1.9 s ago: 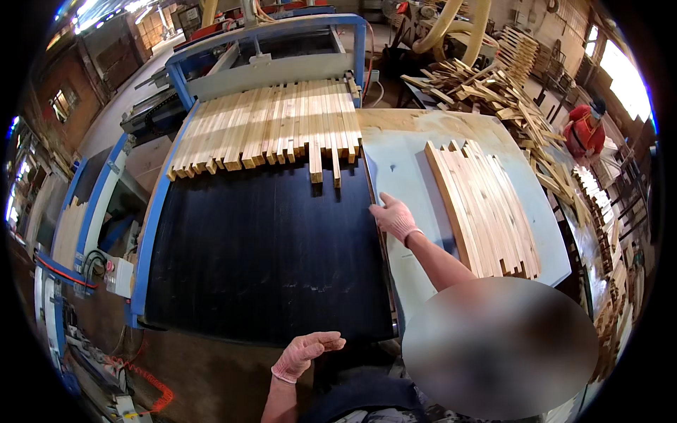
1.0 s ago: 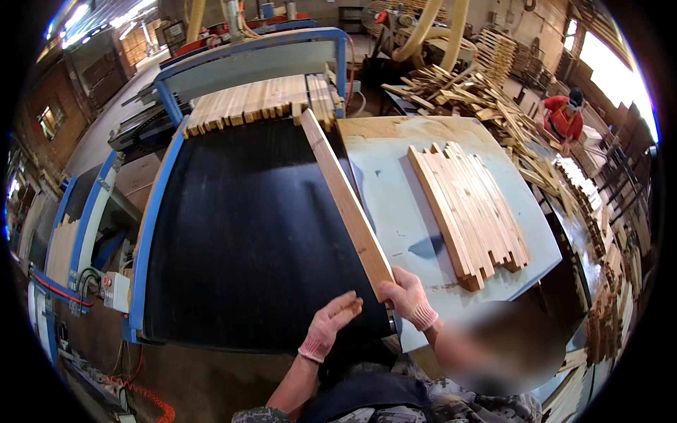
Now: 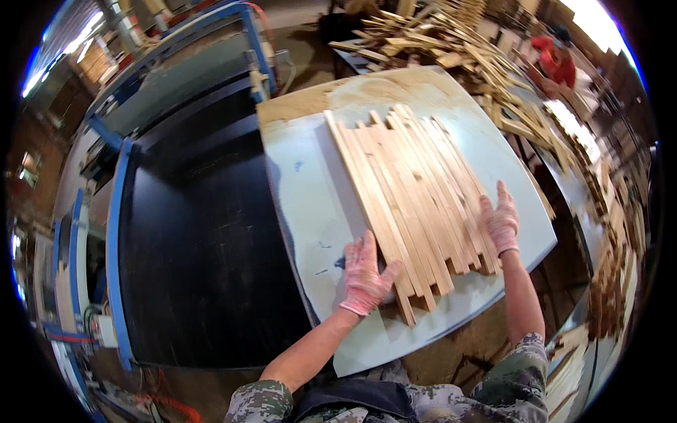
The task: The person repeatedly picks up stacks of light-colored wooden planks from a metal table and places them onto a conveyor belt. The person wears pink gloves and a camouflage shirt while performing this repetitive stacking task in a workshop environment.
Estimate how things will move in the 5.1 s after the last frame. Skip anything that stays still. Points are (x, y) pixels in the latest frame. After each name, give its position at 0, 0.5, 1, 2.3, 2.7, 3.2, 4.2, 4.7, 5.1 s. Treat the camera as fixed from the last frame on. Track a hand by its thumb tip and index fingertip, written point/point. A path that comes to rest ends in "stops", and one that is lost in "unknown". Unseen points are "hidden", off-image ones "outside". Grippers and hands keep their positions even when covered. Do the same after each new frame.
long wooden plank: (367, 211) (341, 217) (169, 272) hidden hidden hidden hidden hidden hidden
batch of light wooden planks: (423, 201) (404, 202) (258, 250) (133, 260) stops
small bunch of wooden planks: hidden hidden hidden (567, 325) (567, 325) (567, 325) (566, 326) (561, 331) (556, 340)
left hand: (399, 265)/(367, 234) (370, 282)/(345, 252) (212, 323)/(189, 300) (327, 383)/(334, 377) (359, 325)/(358, 319) (392, 339)/(386, 339) (555, 326)/(556, 307) (545, 335)/(544, 320) (537, 357)/(536, 348)
right hand: (486, 200)/(498, 189) (448, 191)/(460, 203) (281, 260)/(301, 263) (368, 371)/(372, 365) (411, 388)/(405, 392) (409, 406)/(403, 405) (540, 342)/(539, 347) (531, 349)/(529, 350) (528, 404)/(526, 407)

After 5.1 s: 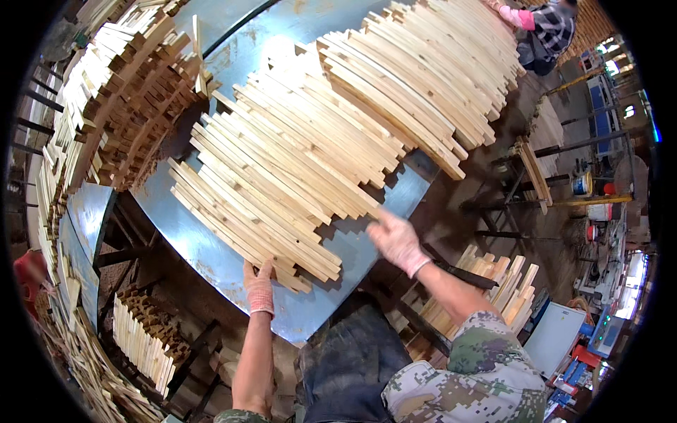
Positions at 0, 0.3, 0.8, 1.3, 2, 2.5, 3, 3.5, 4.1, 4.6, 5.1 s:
small bunch of wooden planks: (227, 227) (227, 227) (203, 244) (207, 244) (225, 308) (227, 345) outside outside outside outside outside
wide batch of light wooden planks: (298, 161) (301, 169) (269, 192) (263, 211) (265, 284) (247, 323) (211, 420) outside outside outside outside
left hand: (270, 259)/(258, 253) (255, 255)/(239, 249) (211, 265)/(197, 259) (199, 252)/(187, 255) (244, 332)/(252, 317) (247, 372)/(248, 353) outside outside outside outside outside
right hand: (371, 230)/(381, 207) (385, 169)/(404, 152) (364, 198)/(366, 182) (340, 165)/(344, 150) (343, 251)/(345, 240) (333, 261)/(327, 249) (212, 380)/(205, 355) outside outside outside outside

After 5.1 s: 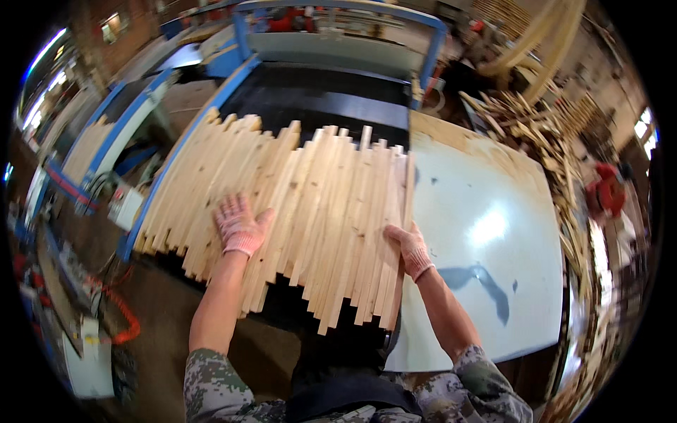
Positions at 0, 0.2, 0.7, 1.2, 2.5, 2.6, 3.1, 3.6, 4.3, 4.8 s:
wide batch of light wooden planks: (328, 225) (331, 224) (329, 220) (361, 107) (361, 107) (361, 107) (361, 107) hidden hidden hidden
single wooden plank: (406, 235) (404, 233) (410, 249) (449, 258) (445, 258) (443, 267) (443, 267) (443, 267) hidden hidden
left hand: (269, 211)/(239, 192) (266, 211)/(237, 192) (263, 206)/(237, 188) (156, 216)/(129, 211) (290, 347)/(282, 348) (287, 350)/(281, 354) (321, 339)/(312, 340) (407, 360)/(400, 352) (464, 351)/(456, 351) (507, 344)/(499, 345)
right hand: (392, 227)/(397, 218) (396, 219)/(396, 218) (408, 233)/(410, 249) (447, 247)/(456, 250) (448, 248)/(461, 243) (456, 264)/(469, 258) (443, 380)/(443, 375) (407, 422)/(402, 421) (435, 422)/(433, 422) (481, 405)/(476, 405)

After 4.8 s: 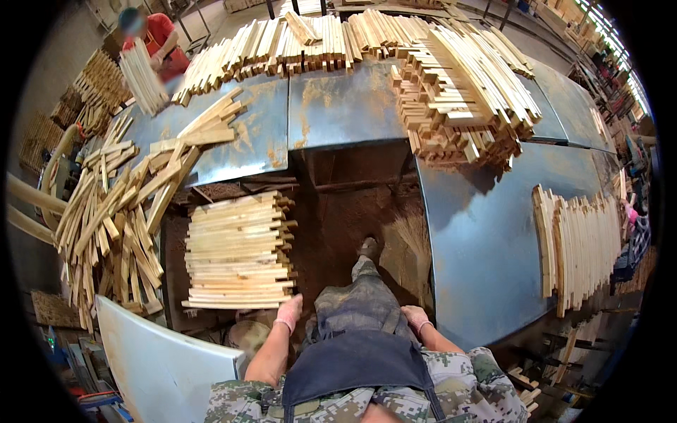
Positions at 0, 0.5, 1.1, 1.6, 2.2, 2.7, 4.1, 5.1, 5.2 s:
handful of short wooden planks: (301, 27) (301, 27) (301, 27) (307, 23) (303, 34) (440, 47) (457, 85) hidden hidden
left hand: (300, 295)/(305, 300) (300, 257)/(303, 266) (319, 61)/(303, 58) (324, 42)/(304, 34) (304, 45)/(303, 50) (363, 32)/(377, 23) (434, 74)/(456, 71) (332, 77)/(318, 75) (313, 79)/(296, 78)
right hand: (401, 309)/(400, 313) (400, 223)/(403, 225) (405, 246)/(406, 250) (387, 236)/(386, 241) (390, 215)/(391, 221) (386, 224)/(386, 227) (404, 224)/(401, 228) (381, 154)/(386, 157) (373, 141)/(379, 143)

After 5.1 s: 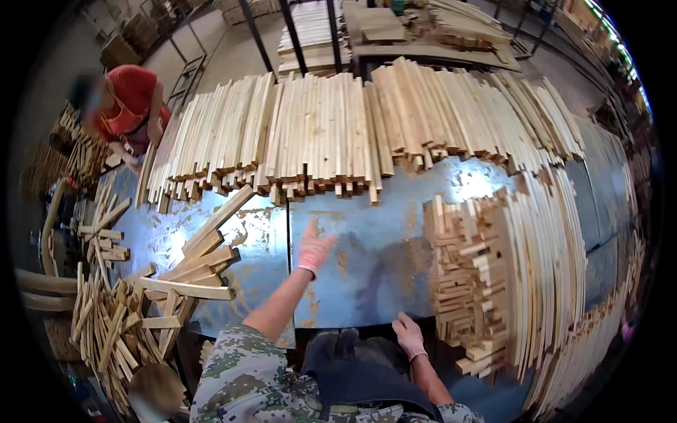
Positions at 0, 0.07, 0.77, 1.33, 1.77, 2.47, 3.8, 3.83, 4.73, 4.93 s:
batch of pale wooden planks: (320, 127) (320, 127) (299, 123) (298, 125) (298, 123) (299, 150) (300, 185) (300, 185) (254, 278) (224, 339)
left hand: (334, 231)/(315, 213) (308, 220)/(286, 208) (268, 189)/(257, 183) (262, 190)/(258, 184) (274, 162)/(260, 167) (268, 209)/(260, 206) (272, 211)/(266, 210) (273, 212)/(267, 210) (247, 317)/(227, 306) (242, 377)/(218, 367)
right hand: (391, 321)/(398, 312) (384, 308)/(391, 299) (356, 187)/(374, 166) (359, 188)/(373, 174) (360, 184)/(370, 171) (357, 248)/(365, 223) (352, 213)/(356, 218) (351, 213)/(356, 218) (339, 271)/(339, 265) (313, 312)/(313, 294)

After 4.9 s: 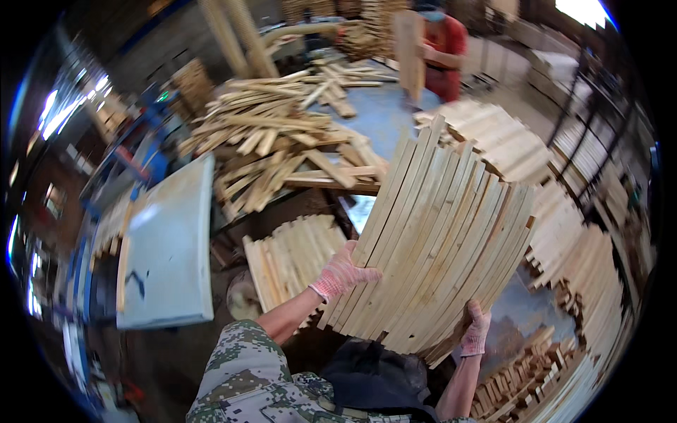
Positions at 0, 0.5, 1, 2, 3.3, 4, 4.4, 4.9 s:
single wooden plank: (124, 259) (124, 259) (124, 259) (127, 276) hidden hidden hidden hidden
batch of pale wooden planks: (436, 245) (228, 303) (161, 328) (138, 267) (87, 289) (88, 285) (88, 285) hidden
left hand: (380, 275)/(358, 247) (230, 333)/(220, 316) (170, 334)/(177, 333) (134, 276)/(123, 267) (120, 352)/(124, 355) (158, 353)/(162, 358) (181, 350)/(180, 351) (207, 346)/(207, 349)
right hand: (473, 302)/(475, 295) (327, 311)/(332, 302) (217, 317)/(223, 317) (166, 261)/(176, 254) (101, 287)/(110, 283) (111, 332)/(114, 328) (186, 377)/(197, 379) (227, 414)/(228, 416)

